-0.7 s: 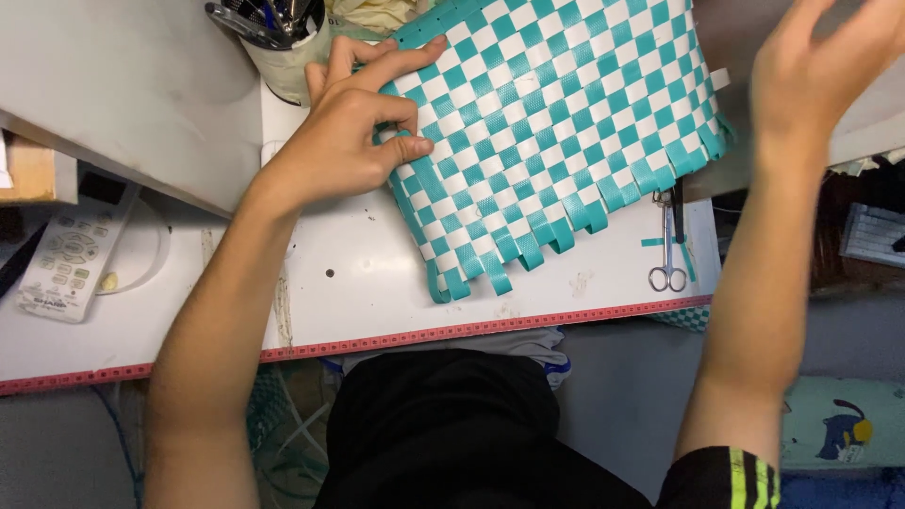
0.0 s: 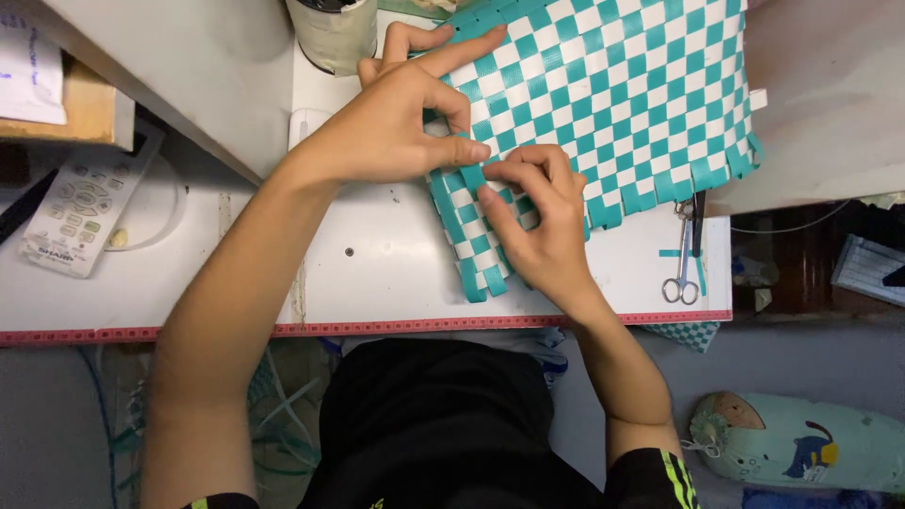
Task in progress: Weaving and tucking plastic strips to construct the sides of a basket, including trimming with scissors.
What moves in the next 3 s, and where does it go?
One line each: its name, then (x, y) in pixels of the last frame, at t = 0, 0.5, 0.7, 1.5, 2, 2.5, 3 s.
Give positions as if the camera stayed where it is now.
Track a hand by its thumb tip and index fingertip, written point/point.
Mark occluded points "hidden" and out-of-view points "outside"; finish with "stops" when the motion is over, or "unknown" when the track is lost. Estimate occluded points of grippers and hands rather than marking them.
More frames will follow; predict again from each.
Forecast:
left hand: (490, 161)/(445, 163) (488, 120)/(472, 147) (482, 144)/(477, 137) (481, 138)/(489, 115) stops
right hand: (483, 188)/(485, 177) (490, 173)/(490, 192) (489, 179)/(485, 196) (493, 175)/(495, 202) (494, 174)/(499, 198) (490, 176)/(502, 197) (493, 167)/(506, 192)

